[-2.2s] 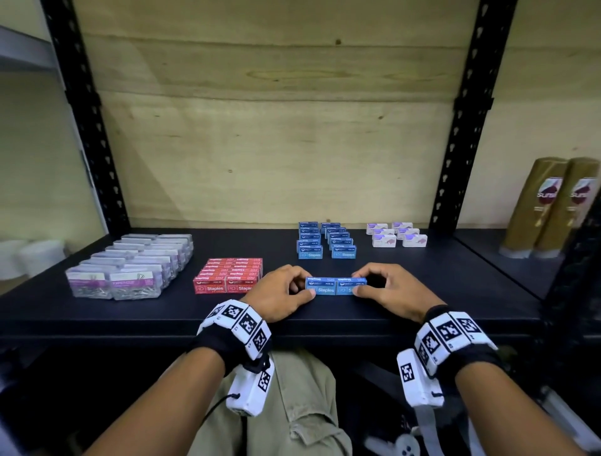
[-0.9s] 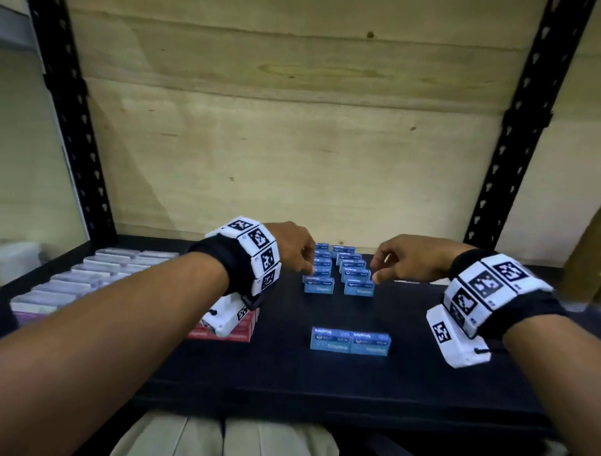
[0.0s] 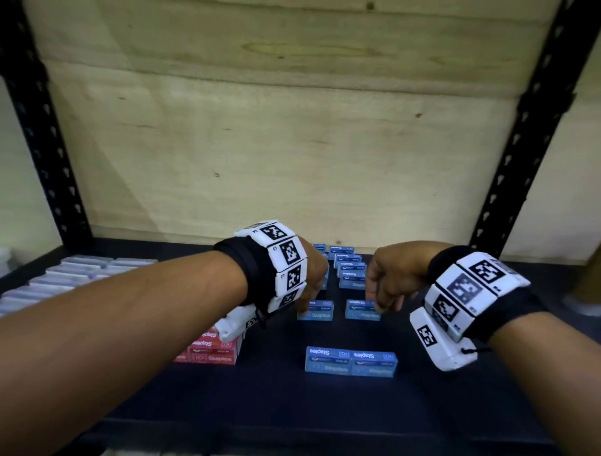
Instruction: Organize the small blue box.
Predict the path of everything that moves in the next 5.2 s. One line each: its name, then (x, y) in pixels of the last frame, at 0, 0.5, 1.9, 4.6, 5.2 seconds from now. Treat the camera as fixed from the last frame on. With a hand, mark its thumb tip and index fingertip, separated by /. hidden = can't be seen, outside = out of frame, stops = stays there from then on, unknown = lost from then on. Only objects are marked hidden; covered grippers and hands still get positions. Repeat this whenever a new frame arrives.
small blue staples box: (316, 311) (310, 343) (337, 348) (328, 345) (328, 345)
small blue staples box: (362, 310) (375, 344) (366, 349) (373, 348) (373, 348)
small blue staples box: (323, 282) (323, 282) (323, 282) (307, 339) (314, 339)
small blue staples box: (353, 280) (353, 280) (353, 280) (381, 341) (383, 342)
left hand: (310, 308)/(304, 297) (301, 345)/(300, 336) (348, 377)/(338, 344) (288, 328)/(292, 320) (312, 329)/(324, 331)
right hand: (379, 308)/(373, 303) (400, 347)/(386, 340) (377, 381)/(357, 355) (396, 346)/(388, 341) (389, 334)/(380, 336)

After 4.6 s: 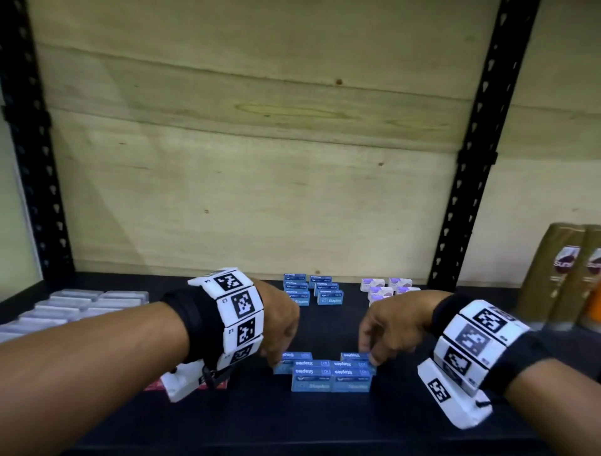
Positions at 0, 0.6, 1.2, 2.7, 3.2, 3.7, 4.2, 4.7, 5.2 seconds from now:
small blue staples box: (292, 361) (299, 361) (312, 358) stops
small blue staples box: (299, 297) (299, 297) (299, 297) (299, 297) (299, 314) (300, 332) (295, 355) (297, 354) (310, 351)
small blue staples box: (330, 297) (330, 297) (330, 297) (330, 297) (330, 298) (344, 324) (361, 354) (356, 353) (347, 351)
left hand: (276, 350)/(278, 344) (297, 350)/(308, 353) (314, 350)/(320, 353) unknown
right hand: (371, 363)/(364, 359) (365, 352)/(357, 355) (348, 354)/(342, 358) (344, 298)/(340, 293) (342, 301)/(341, 297) (356, 330)/(356, 320) (376, 363)/(372, 354) (373, 357)/(362, 352) (362, 357)/(354, 353)

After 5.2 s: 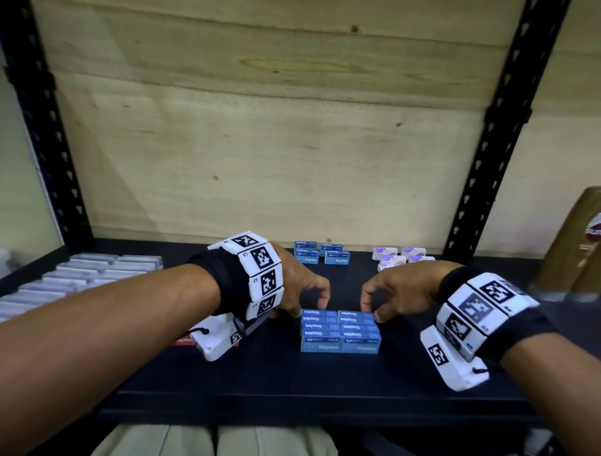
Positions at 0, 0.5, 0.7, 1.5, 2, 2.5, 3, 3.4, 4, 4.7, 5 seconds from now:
small blue staples box: (306, 257) (306, 257) (306, 257) (309, 257) (308, 279) (310, 308) (312, 310) (317, 307) stops
small blue staples box: (337, 258) (337, 258) (337, 258) (336, 257) (340, 279) (363, 309) (362, 310) (355, 310) stops
left hand: (303, 314)/(321, 308) (292, 302)/(311, 296) (297, 271)/(304, 267) (303, 253)/(305, 245) (302, 281)/(299, 274) (290, 303)/(302, 300) (296, 306)/(316, 305) (302, 308)/(320, 307) (303, 311)/(322, 309) (296, 309)/(321, 306) (301, 278)/(309, 278)
right hand: (371, 321)/(364, 318) (377, 304)/(365, 298) (358, 275)/(351, 271) (344, 255)/(342, 253) (351, 278)/(348, 277) (379, 311)/(368, 310) (382, 313)/(362, 309) (373, 317)/(356, 313) (370, 316)/(351, 314) (372, 313)/(351, 311) (361, 284)/(357, 280)

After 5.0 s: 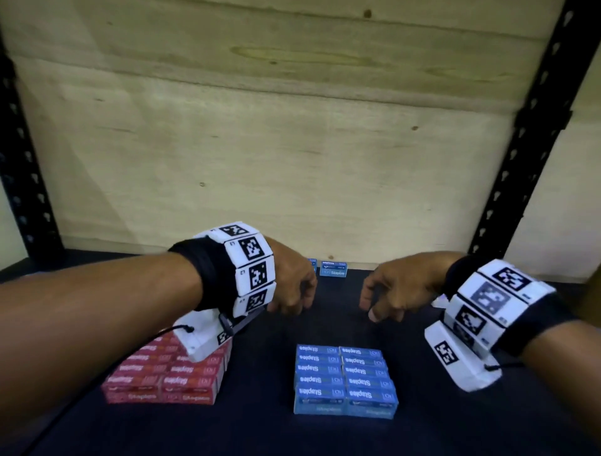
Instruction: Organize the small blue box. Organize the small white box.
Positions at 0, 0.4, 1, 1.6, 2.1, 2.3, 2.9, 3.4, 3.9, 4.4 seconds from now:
small blue staples box: (313, 265) (313, 265) (308, 263) (306, 319) (303, 344) (310, 342) (317, 339) stops
small blue staples box: (332, 269) (332, 269) (335, 277) (353, 324) (369, 345) (361, 343) stops
left hand: (297, 309)/(306, 308) (294, 256)/(292, 248) (299, 264)/(297, 256) (297, 318)/(294, 311) (280, 342)/(303, 335) (289, 345)/(311, 335) (284, 329)/(312, 327) (378, 280)/(371, 278) (398, 289)/(377, 284) (400, 299)/(386, 291)
right hand: (369, 317)/(363, 310) (343, 266)/(341, 257) (340, 280)/(345, 274) (363, 334)/(364, 321) (399, 352)/(371, 341) (388, 353)/(364, 342) (392, 345)/(370, 336) (456, 285)/(456, 278) (452, 305)/(454, 297) (456, 310)/(461, 304)

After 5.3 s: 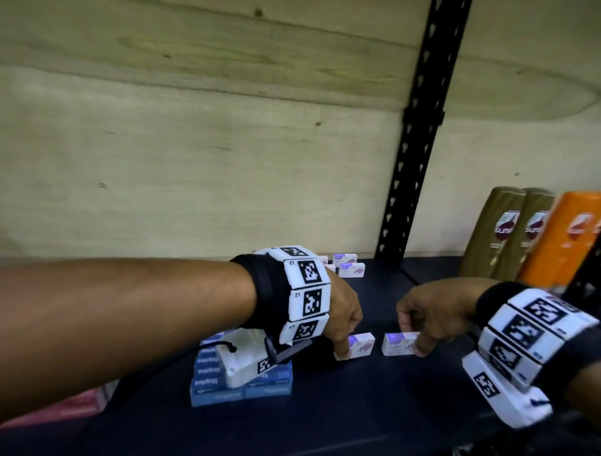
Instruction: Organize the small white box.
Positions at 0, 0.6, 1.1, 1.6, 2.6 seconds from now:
small white and purple box: (356, 346) (372, 359) (373, 360) (372, 360) (366, 360)
small white and purple box: (401, 344) (406, 356) stops
left hand: (351, 350)/(341, 331) (363, 364)/(353, 342) (362, 365)/(353, 342) (361, 363)/(352, 341) (329, 255)/(325, 246)
right hand: (416, 357)/(410, 339) (412, 370)/(408, 352) (413, 375)/(408, 356) (410, 374)/(404, 355) (370, 278)/(363, 267)

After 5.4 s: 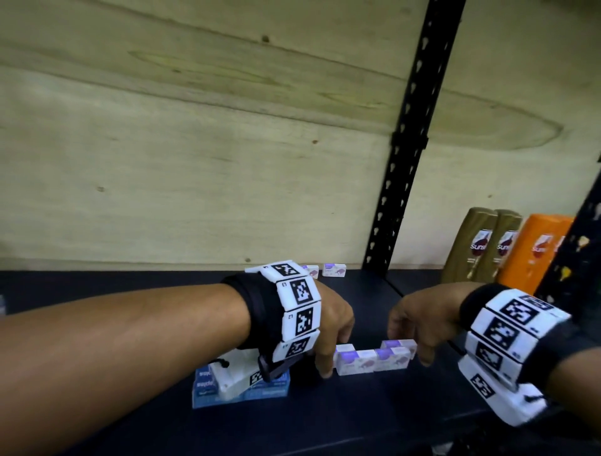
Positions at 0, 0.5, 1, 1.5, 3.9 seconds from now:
small white and purple box: (342, 351) (362, 351) (359, 350) stops
small white and purple box: (310, 271) (310, 271) (310, 271) (310, 271) (341, 344)
small white and purple box: (334, 270) (334, 270) (334, 270) (334, 270) (390, 340)
left hand: (329, 368)/(327, 344) (365, 365)/(351, 345) (372, 358)/(349, 342) (313, 276)/(303, 262) (328, 326)/(331, 327)
right hand: (427, 364)/(395, 346) (401, 368)/(382, 347) (405, 371)/(377, 344) (360, 278)/(357, 268) (402, 332)/(393, 339)

